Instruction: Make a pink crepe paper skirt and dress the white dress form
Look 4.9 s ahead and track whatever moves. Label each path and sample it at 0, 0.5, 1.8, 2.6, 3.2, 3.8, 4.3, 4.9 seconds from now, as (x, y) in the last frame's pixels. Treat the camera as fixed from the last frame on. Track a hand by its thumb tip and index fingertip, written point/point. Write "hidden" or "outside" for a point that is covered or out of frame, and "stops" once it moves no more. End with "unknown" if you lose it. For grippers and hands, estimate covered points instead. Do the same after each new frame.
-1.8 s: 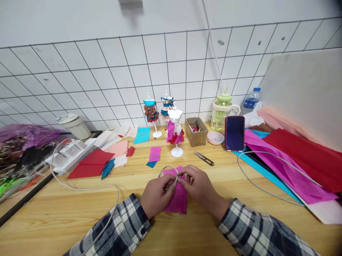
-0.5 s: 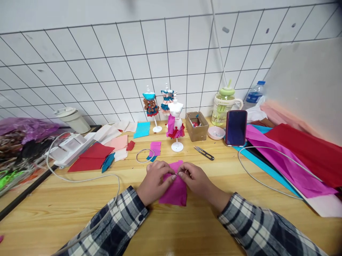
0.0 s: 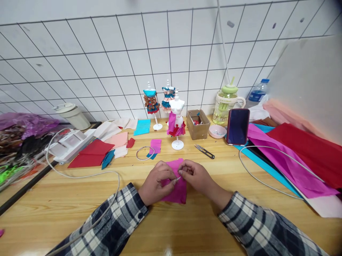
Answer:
small piece of white tape: (178, 178) (177, 171) (188, 160) hidden hidden hidden hidden hidden
left hand: (177, 180)/(177, 184) (175, 174)/(179, 173) (177, 183)/(186, 181) (177, 181)/(182, 180) (175, 180)/(181, 177) (171, 177)/(179, 175) (175, 182)/(182, 182) (175, 183)/(182, 182)
right hand: (180, 172)/(178, 173) (180, 171)/(178, 171) (188, 160)/(187, 161) (205, 119)/(203, 119) (203, 119)/(202, 117) (177, 175)/(176, 173) (179, 181)/(180, 180) (179, 179)/(181, 181)

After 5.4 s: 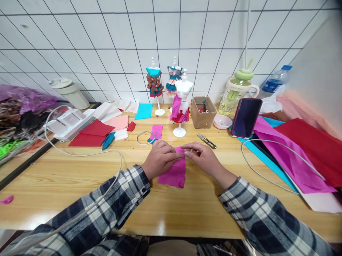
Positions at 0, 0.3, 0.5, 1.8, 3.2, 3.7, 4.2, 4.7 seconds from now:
thin white tape roll: (146, 138) (146, 138) (146, 138) (146, 138) (146, 138) (146, 138) (146, 138) (147, 131)
small magenta paper scrap: (157, 132) (157, 132) (157, 132) (157, 132) (157, 132) (157, 132) (157, 132) (147, 128)
left hand: (179, 158)/(183, 157) (179, 157)/(184, 158) (180, 160)/(184, 161) (181, 160)/(185, 160) (199, 159)/(195, 157) (190, 147)/(188, 147) (142, 145)/(141, 142) (148, 134)/(148, 135)
right hand: (185, 153)/(181, 149) (184, 156)/(182, 153) (186, 159)/(185, 160) (187, 157)/(188, 161) (205, 147)/(203, 148) (209, 143)/(206, 143) (188, 155)/(186, 154) (182, 161)/(178, 157)

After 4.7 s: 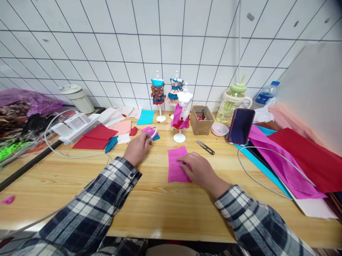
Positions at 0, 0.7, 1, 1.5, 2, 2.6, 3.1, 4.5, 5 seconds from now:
thin white tape roll: (150, 135) (176, 153) (175, 152) (175, 155) (174, 157) (151, 140) stops
small piece of white tape: hidden hidden hidden hidden hidden (189, 154) (181, 162) (181, 162) (177, 161)
left hand: (151, 138)/(151, 139) (179, 164)/(180, 165) (178, 165)/(183, 164) (178, 166)/(180, 164) (177, 163)/(176, 166) (155, 141)/(155, 140) (179, 160)/(179, 162) (180, 163)/(183, 164) (176, 161)/(179, 163)
right hand: (182, 164)/(178, 161) (180, 161)/(181, 156) (181, 163)/(183, 153) (181, 163)/(184, 163) (183, 161)/(181, 162) (191, 155)/(190, 156) (184, 161)/(184, 163) (184, 162)/(182, 163) (181, 164)/(176, 161)

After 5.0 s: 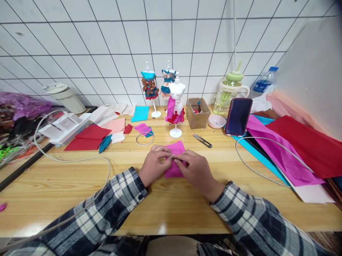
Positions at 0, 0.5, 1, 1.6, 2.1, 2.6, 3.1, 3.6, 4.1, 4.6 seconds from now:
left hand: (172, 157)/(175, 158) (174, 160)/(177, 161) (176, 162)/(181, 163) (175, 161)/(179, 162) (175, 158)/(179, 160) (177, 159)/(180, 159) (171, 155)/(175, 156) (174, 157)/(177, 158) (187, 169)/(185, 163) (199, 168)/(195, 160)
right hand: (176, 160)/(172, 157) (179, 159)/(178, 159) (195, 123)/(200, 123) (202, 120)/(202, 120) (198, 130)/(195, 131) (203, 111)/(201, 108) (181, 144)/(179, 142) (177, 155)/(178, 156) (198, 149)/(196, 151) (200, 150)/(198, 152)

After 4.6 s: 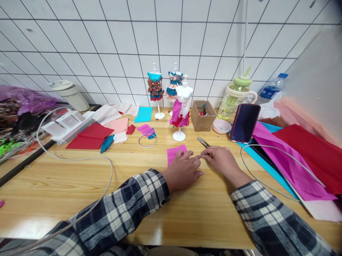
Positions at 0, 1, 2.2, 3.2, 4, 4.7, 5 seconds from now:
thin white tape roll: (148, 141) (148, 141) (167, 151) (167, 155) (144, 142) stops
small piece of white tape: hidden hidden hidden hidden (185, 153) (176, 165) (175, 158)
left hand: (203, 174)/(199, 165) (201, 174)/(198, 164) (172, 162)/(175, 157) (172, 164)/(173, 166) (149, 145)/(151, 143) (176, 166)/(177, 168) (173, 160)/(179, 161)
right hand: (204, 155)/(202, 157) (209, 155)/(207, 157) (172, 161)/(173, 150) (177, 161)/(176, 159) (187, 153)/(187, 154) (176, 163)/(179, 163) (180, 162)/(177, 159)

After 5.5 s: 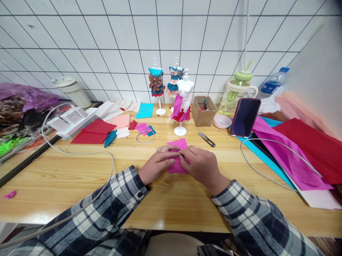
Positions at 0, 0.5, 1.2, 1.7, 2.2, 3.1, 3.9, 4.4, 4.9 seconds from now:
small piece of white tape: (179, 151) (179, 150) (180, 153) (178, 157) (174, 155) (176, 159) (176, 157) (175, 152) (176, 155)
left hand: (175, 160)/(183, 156) (175, 162)/(183, 154) (179, 165)/(186, 154) (177, 157)/(179, 159) (172, 156)/(175, 158) (176, 159)/(178, 161) (176, 158)/(176, 161) (167, 157)/(176, 156) (175, 158)/(177, 160)
right hand: (182, 155)/(181, 157) (182, 155)/(180, 154) (183, 156)/(182, 156) (180, 158)/(178, 159) (178, 159)/(174, 157) (179, 160)/(180, 162) (177, 159)/(177, 161) (178, 158)/(175, 155) (178, 159)/(178, 160)

